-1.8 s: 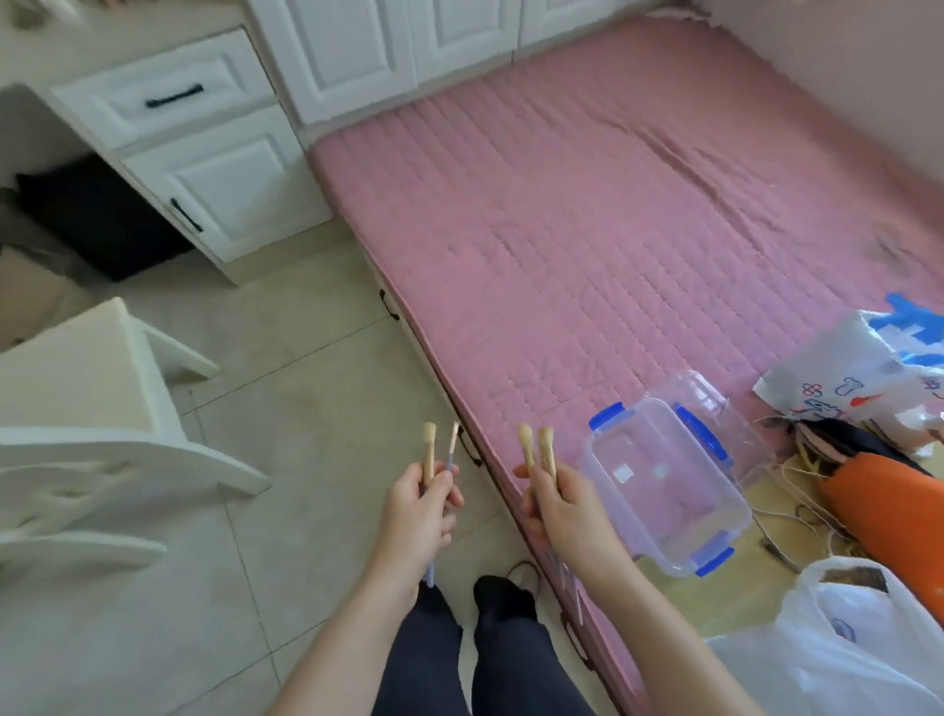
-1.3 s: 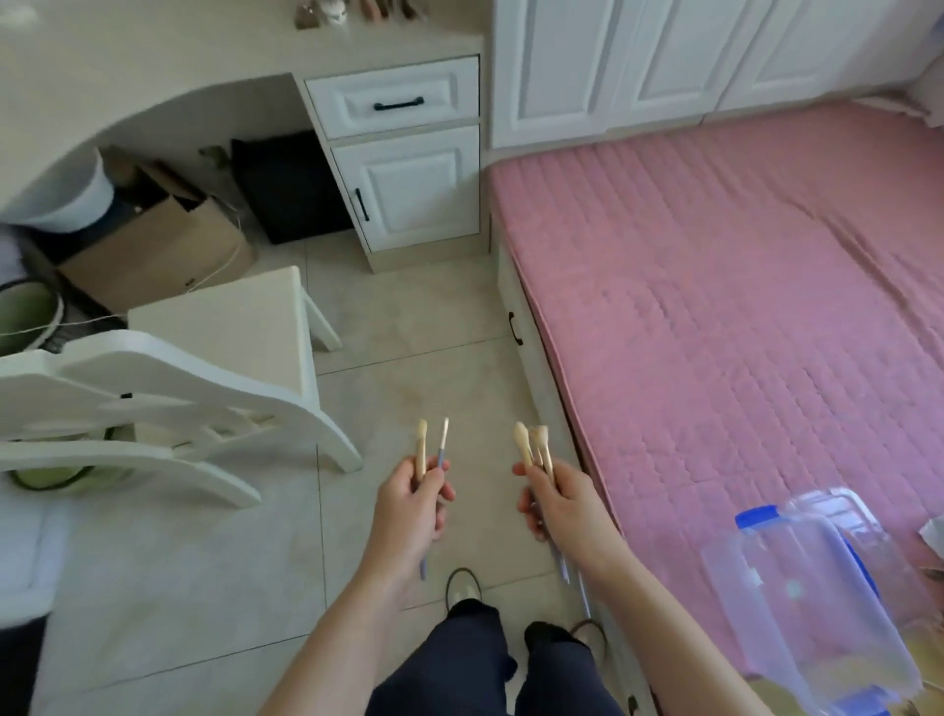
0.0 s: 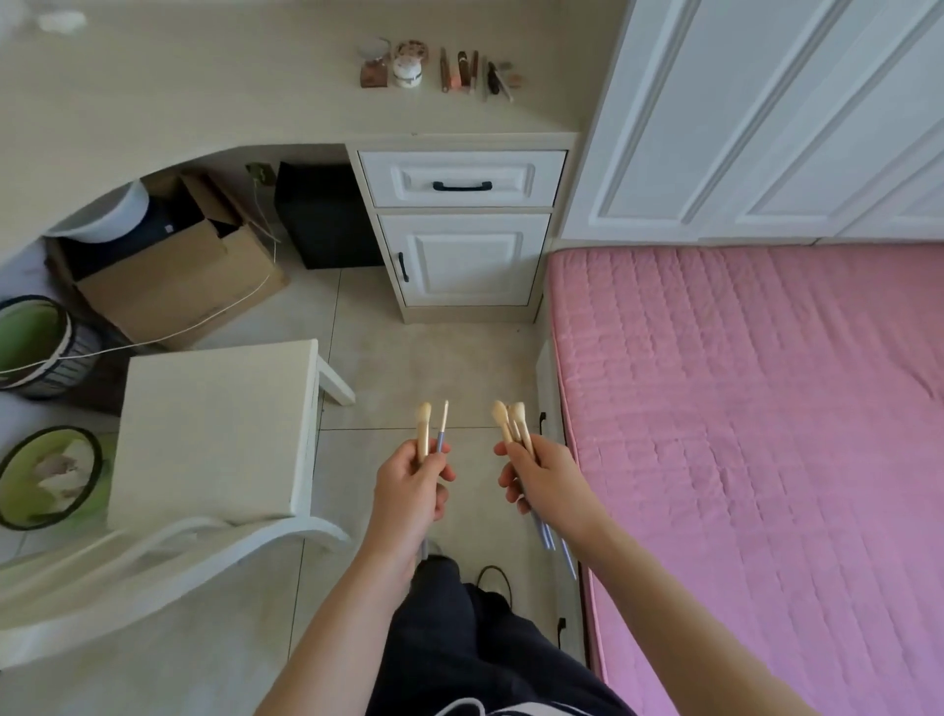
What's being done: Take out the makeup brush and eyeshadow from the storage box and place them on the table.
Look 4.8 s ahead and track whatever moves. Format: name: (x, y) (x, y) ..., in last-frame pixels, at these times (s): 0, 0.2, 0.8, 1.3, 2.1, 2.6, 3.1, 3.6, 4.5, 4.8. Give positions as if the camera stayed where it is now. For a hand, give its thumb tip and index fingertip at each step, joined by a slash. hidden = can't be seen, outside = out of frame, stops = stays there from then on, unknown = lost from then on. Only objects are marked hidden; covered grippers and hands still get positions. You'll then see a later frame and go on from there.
pair of grey-handled makeup brushes: (428, 458) (421, 402) (374, 244) (405, 181) (458, 88) (494, 65) (524, 66) (535, 85) stops
bunch of grey-handled makeup brushes: (529, 465) (512, 410) (456, 254) (481, 183) (526, 75) (540, 54) (553, 65) (552, 85) (545, 84) (544, 81)
left hand: (441, 451)/(452, 447) (433, 394)/(445, 392) (384, 235)/(394, 235) (412, 170)/(422, 169) (466, 73)/(471, 83) (500, 49)/(504, 56) (526, 58)/(530, 56) (540, 73)/(533, 77) (529, 65)/(526, 70) (518, 65)/(517, 74)
right hand: (512, 445)/(495, 453) (497, 393)/(481, 401) (444, 242)/(432, 247) (471, 172)/(459, 178) (520, 68)/(508, 75) (535, 44)/(526, 51) (548, 61)/(542, 64) (550, 79)/(544, 83) (555, 77)/(552, 78) (552, 72)/(552, 74)

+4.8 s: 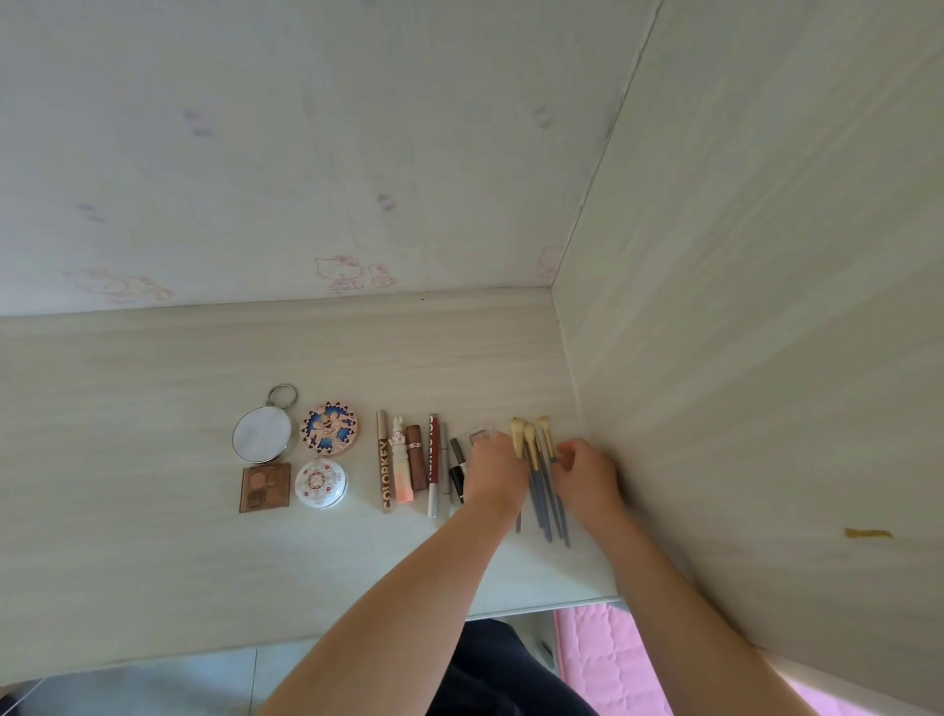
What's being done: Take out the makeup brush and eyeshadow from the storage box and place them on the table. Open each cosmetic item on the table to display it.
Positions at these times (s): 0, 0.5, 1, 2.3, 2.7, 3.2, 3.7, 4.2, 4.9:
round silver compact with white lid and ring: (261, 434) (261, 434) (261, 434) (264, 433) (257, 434) (195, 423) (68, 435) outside outside
left hand: (506, 464)/(504, 466) (493, 470)/(508, 465) (372, 454)/(385, 445) (254, 437)/(255, 425) (251, 438)/(237, 427) (187, 427)/(180, 403) (49, 480)/(49, 414) outside outside
right hand: (560, 465)/(559, 451) (561, 464)/(561, 455) (470, 444)/(468, 425) (262, 439)/(299, 412) (269, 437)/(288, 413) (216, 403)/(213, 389) (109, 418)/(103, 419) outside outside

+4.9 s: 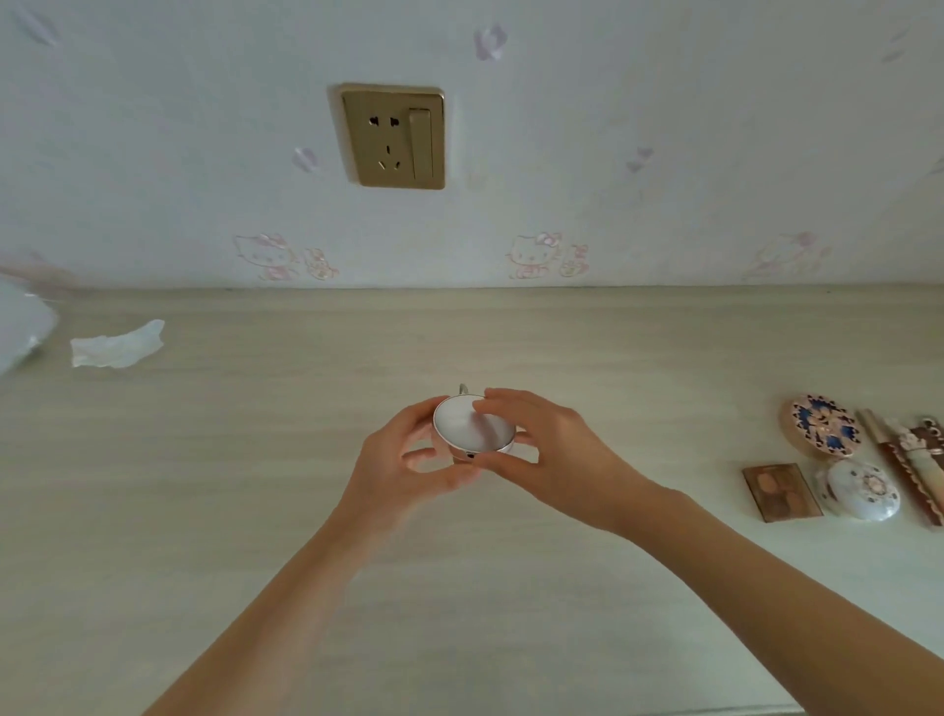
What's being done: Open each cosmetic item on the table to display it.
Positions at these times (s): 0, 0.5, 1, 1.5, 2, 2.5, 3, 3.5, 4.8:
round silver compact with white lid and ring: (474, 427) (482, 476) (498, 601) (494, 600) (494, 603) (494, 588) (480, 581) (488, 603) (490, 583)
left hand: (483, 472)/(458, 405) (488, 509)/(473, 430) (511, 621)/(490, 535) (499, 611)/(490, 551) (503, 612)/(492, 549) (508, 629)/(474, 501) (499, 608)/(470, 492) (507, 632)/(488, 488) (495, 620)/(450, 536)
right hand: (471, 456)/(469, 402) (476, 498)/(476, 426) (494, 619)/(486, 533) (490, 620)/(484, 549) (499, 633)/(479, 534) (499, 592)/(488, 551) (501, 568)/(469, 531) (504, 602)/(482, 556) (492, 523)/(486, 515)

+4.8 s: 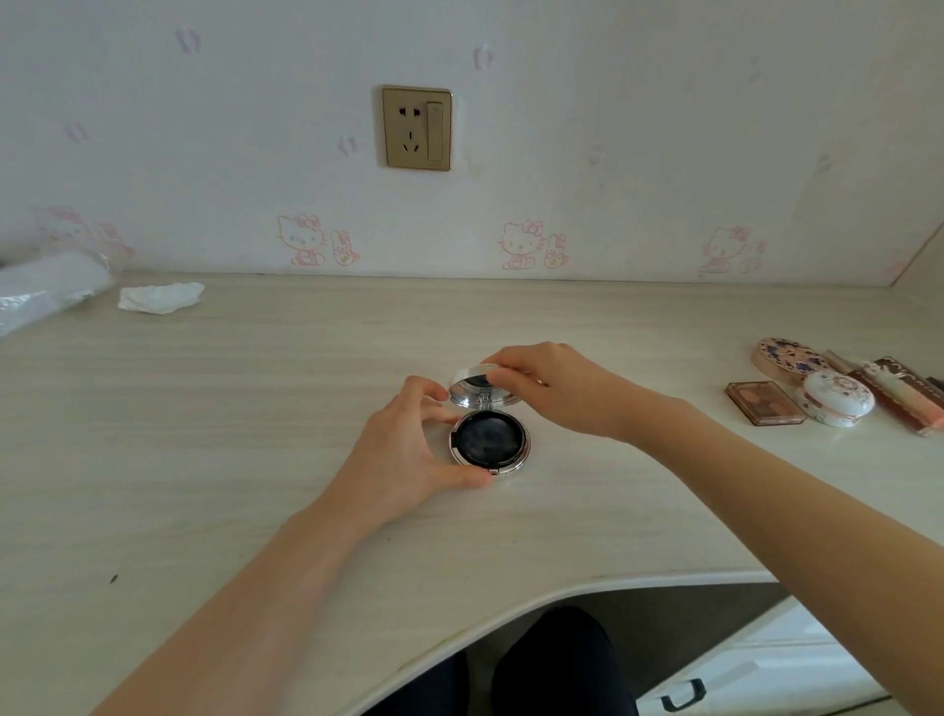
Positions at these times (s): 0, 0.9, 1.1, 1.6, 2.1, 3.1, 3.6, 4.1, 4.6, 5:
round silver compact with white lid and ring: (488, 430) (488, 432) (488, 432) (464, 388) (438, 327) (433, 314) stops
left hand: (494, 485)/(451, 404) (484, 484)/(446, 393) (482, 475)/(449, 421) (469, 415)/(456, 377) (439, 347)/(432, 324) (411, 347)/(401, 325) (593, 380)/(586, 358) (746, 363)/(736, 353) (779, 336)/(738, 356) (787, 354)/(748, 354)
right hand: (490, 369)/(485, 386) (517, 445)/(534, 385) (493, 474)/(510, 401) (477, 411)/(478, 375) (448, 347)/(453, 326) (494, 346)/(497, 314) (686, 385)/(679, 347) (831, 356)/(822, 343) (798, 340)/(821, 363) (815, 338)/(820, 362)

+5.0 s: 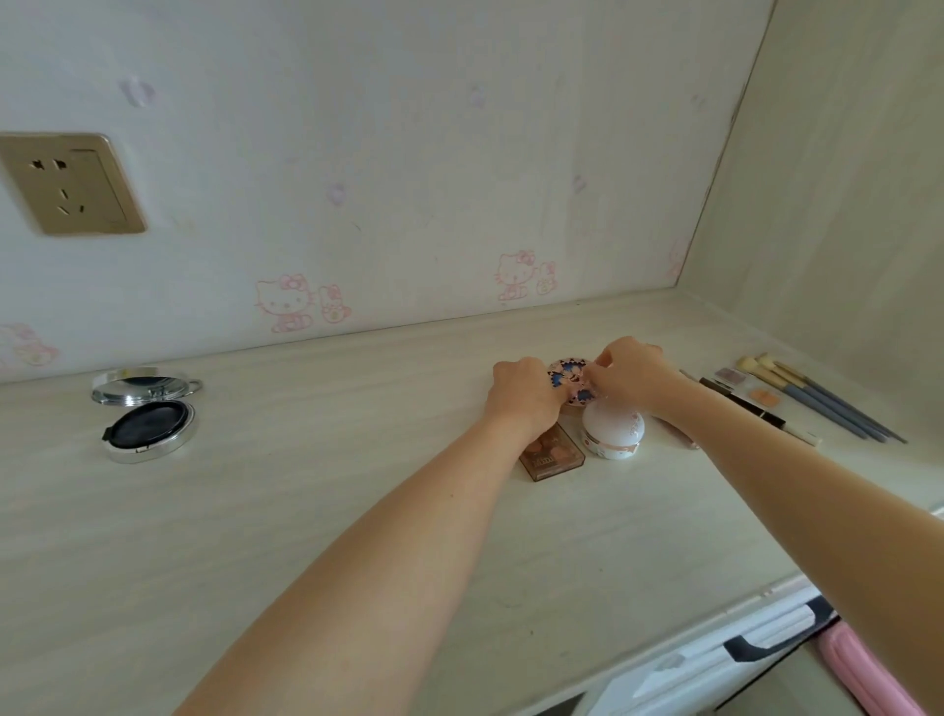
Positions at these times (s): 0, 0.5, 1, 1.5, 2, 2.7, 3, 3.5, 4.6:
rose-gold compact with blue patterned lid: (572, 381) (555, 356) (433, 365) (230, 497) (123, 545) (132, 569) (136, 584) (155, 573) (170, 575)
left hand: (572, 383)/(542, 386) (539, 356)/(529, 336) (416, 361)/(415, 337) (211, 465)/(246, 465) (147, 572)/(177, 523) (133, 632)/(169, 530) (145, 667)/(173, 523) (177, 658)/(161, 510) (179, 638)/(150, 515)
right hand: (592, 362)/(604, 384) (572, 343)/(580, 327) (470, 373)/(455, 313) (270, 518)/(250, 447) (177, 541)/(166, 514) (129, 632)/(165, 515) (98, 672)/(133, 552) (133, 649)/(128, 554) (140, 516)/(198, 535)

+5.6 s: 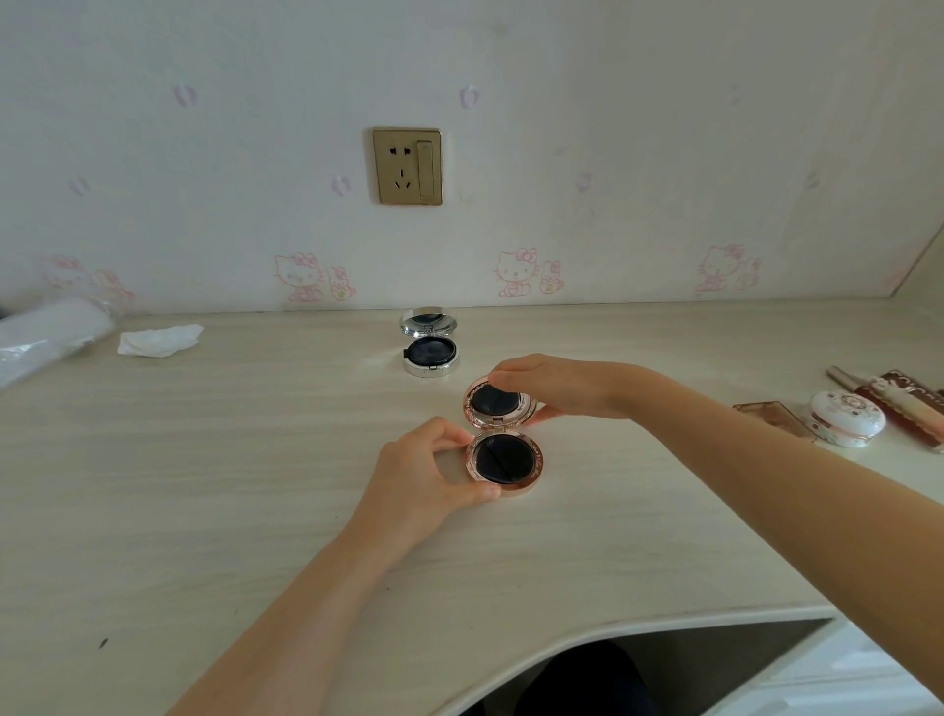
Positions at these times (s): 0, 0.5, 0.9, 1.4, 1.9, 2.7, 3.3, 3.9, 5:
rose-gold compact with blue patterned lid: (503, 438) (502, 438) (504, 441) (505, 444) (509, 418) (497, 345) stops
left hand: (497, 497)/(476, 448) (500, 494)/(486, 442) (501, 491)/(488, 442) (513, 491)/(492, 444) (506, 451)/(489, 427) (498, 399)/(491, 354) (501, 388)/(495, 355) (586, 397)/(588, 372) (877, 436)/(816, 392)
right hand: (488, 377)/(478, 398) (537, 407)/(518, 383) (549, 427)/(522, 386) (527, 470)/(546, 391) (506, 445)/(541, 378) (507, 368)/(508, 347) (506, 367)/(508, 345) (636, 380)/(626, 354) (863, 409)/(855, 389)

